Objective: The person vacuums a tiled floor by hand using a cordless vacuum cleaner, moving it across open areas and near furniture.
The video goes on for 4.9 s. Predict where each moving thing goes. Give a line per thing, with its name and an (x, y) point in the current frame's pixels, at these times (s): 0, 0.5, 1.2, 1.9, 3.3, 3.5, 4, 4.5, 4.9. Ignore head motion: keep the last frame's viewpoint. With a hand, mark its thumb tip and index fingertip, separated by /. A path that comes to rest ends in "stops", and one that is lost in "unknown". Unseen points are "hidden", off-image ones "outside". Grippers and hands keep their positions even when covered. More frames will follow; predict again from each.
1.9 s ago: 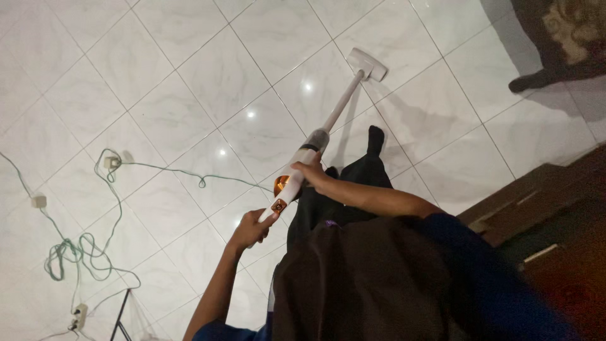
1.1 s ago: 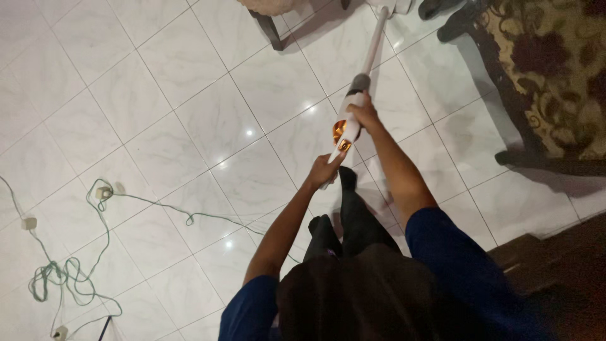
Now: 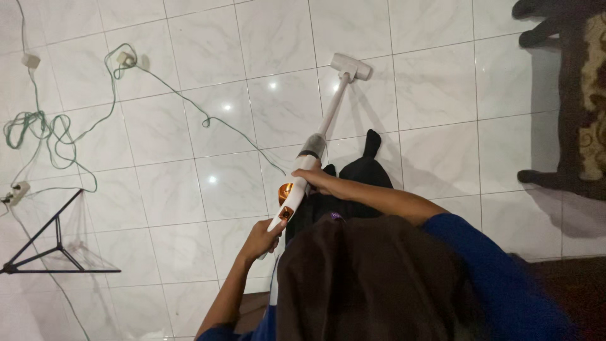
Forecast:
white cordless stick vacuum cleaner: (311, 152) (347, 73) outside (253, 105) outside outside outside outside outside
left hand: (285, 219)/(278, 236) (328, 129)/(325, 146) (359, 38)/(348, 63) (231, 166)/(235, 184) (253, 31)/(258, 54) (249, 32)/(254, 56) outside outside outside
right hand: (295, 174)/(311, 163) (340, 93)/(358, 91) (369, 15)/(378, 14) (249, 120)/(261, 114) (246, 11)/(259, 3) (239, 11)/outside outside outside outside

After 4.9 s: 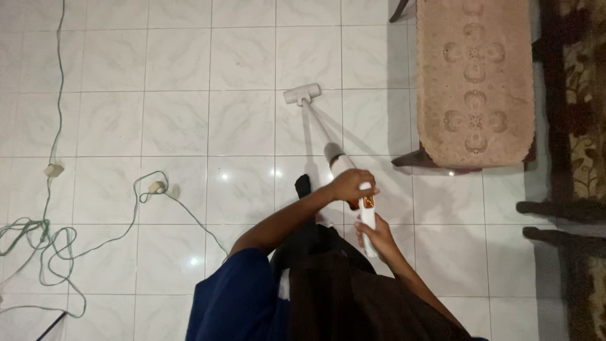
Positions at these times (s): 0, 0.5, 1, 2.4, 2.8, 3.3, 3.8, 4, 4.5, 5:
white cordless stick vacuum cleaner: (338, 159) (337, 166) (298, 56) (310, 64) outside (296, 29) (369, 79) (358, 63) outside outside
left hand: (377, 190)/(371, 187) (374, 191)/(369, 191) (327, 79)/(322, 72) (362, 78)/(350, 72) (278, 19)/(262, 6) (338, 51)/(329, 42) (428, 103)/(416, 87) (411, 87)/(397, 73) outside outside
right hand: (356, 224)/(358, 219) (359, 234)/(357, 225) (313, 110)/(314, 106) (357, 117)/(356, 114) (273, 47)/(275, 46) (329, 82)/(330, 79) (420, 138)/(418, 136) (406, 121)/(403, 115) (305, 17)/(304, 12) (331, 27)/(331, 26)

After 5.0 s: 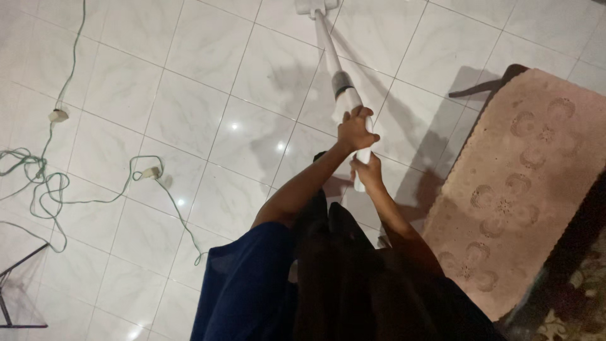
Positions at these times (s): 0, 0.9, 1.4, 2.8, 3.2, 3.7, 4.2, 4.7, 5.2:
white cordless stick vacuum cleaner: (345, 91) (398, 152) (390, 3) outside outside (362, 40) outside outside (395, 45)
left hand: (374, 138)/(370, 112) (425, 213)/(425, 185) (408, 55)/(407, 35) (453, 5)/outside (428, 40)/(426, 24) (412, 79)/(401, 60) outside outside (460, 83)/(444, 69)
right hand: (353, 160)/(354, 159) (398, 227)/(398, 225) (377, 76)/(380, 76) (414, 34)/(418, 32) (399, 79)/(399, 77) (390, 121)/(393, 119) outside (407, 29)/(407, 28) (434, 117)/(433, 119)

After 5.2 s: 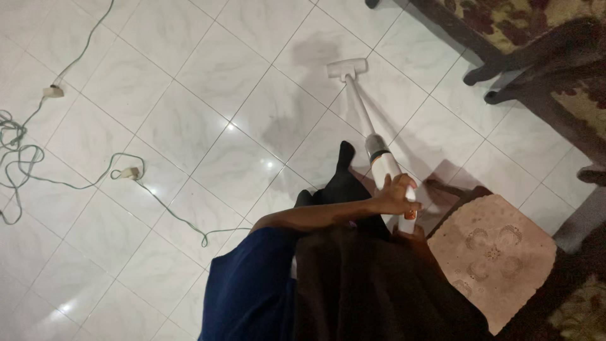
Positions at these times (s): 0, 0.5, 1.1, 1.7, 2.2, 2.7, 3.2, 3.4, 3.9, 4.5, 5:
white cordless stick vacuum cleaner: (379, 154) (359, 54) outside outside outside outside outside outside outside outside outside
left hand: (420, 211)/(413, 190) (395, 94)/(388, 76) (393, 17)/outside (413, 16)/(401, 5) outside outside outside outside outside outside outside
right hand: (395, 227)/(394, 228) (370, 125)/(372, 122) (371, 53)/(371, 56) (390, 55)/(391, 58) outside outside (384, 36)/(384, 34) (375, 22)/(376, 19) outside outside (399, 23)/(397, 19)

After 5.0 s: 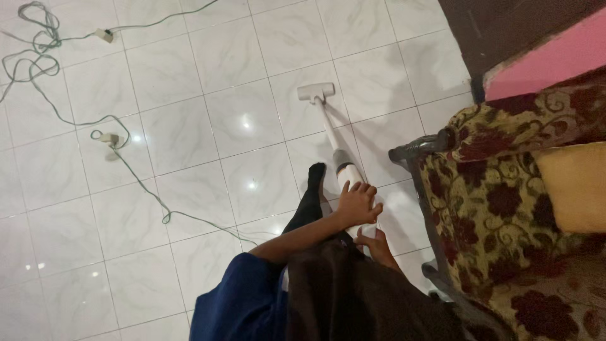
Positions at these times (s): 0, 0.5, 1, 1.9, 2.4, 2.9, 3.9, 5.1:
white cordless stick vacuum cleaner: (346, 167) (328, 89) (313, 53) outside outside (289, 71) outside (264, 70)
left hand: (380, 207)/(372, 192) (356, 116)/(352, 107) (344, 75)/(339, 62) (332, 3)/(314, 6) (311, 4)/(304, 20) (298, 133)/(292, 128) (308, 44)/(304, 45) (280, 132)/(278, 130)
right hand: (357, 240)/(358, 235) (335, 148)/(337, 145) (319, 105)/(320, 105) (328, 14)/(323, 23) (327, 5)/outside (288, 77)/(291, 75) outside (262, 81)/(272, 76)

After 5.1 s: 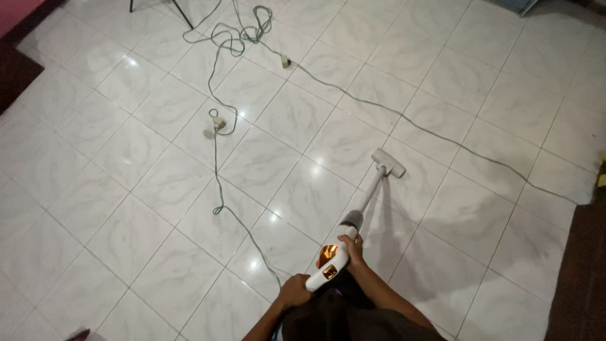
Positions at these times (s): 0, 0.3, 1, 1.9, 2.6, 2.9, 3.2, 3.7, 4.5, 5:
white cordless stick vacuum cleaner: (348, 226) (383, 179) (349, 188) (326, 190) (275, 169) (314, 126) (314, 116) (253, 191) (287, 122) (275, 135)
left hand: (312, 290)/(314, 282) (354, 231)/(352, 223) (296, 245)/(301, 240) (271, 233)/(277, 227) (230, 228)/(234, 224) (299, 184)/(298, 180) (295, 169)/(295, 167) (217, 266)/(219, 258) (297, 179)/(292, 174) (274, 194)/(270, 191)
right hand: (339, 234)/(351, 228) (376, 182)/(384, 181) (332, 200)/(346, 200) (315, 190)/(330, 193) (266, 180)/(287, 178) (308, 129)/(316, 135) (310, 120)/(319, 126) (243, 208)/(267, 201) (284, 132)/(295, 127) (270, 146)/(284, 141)

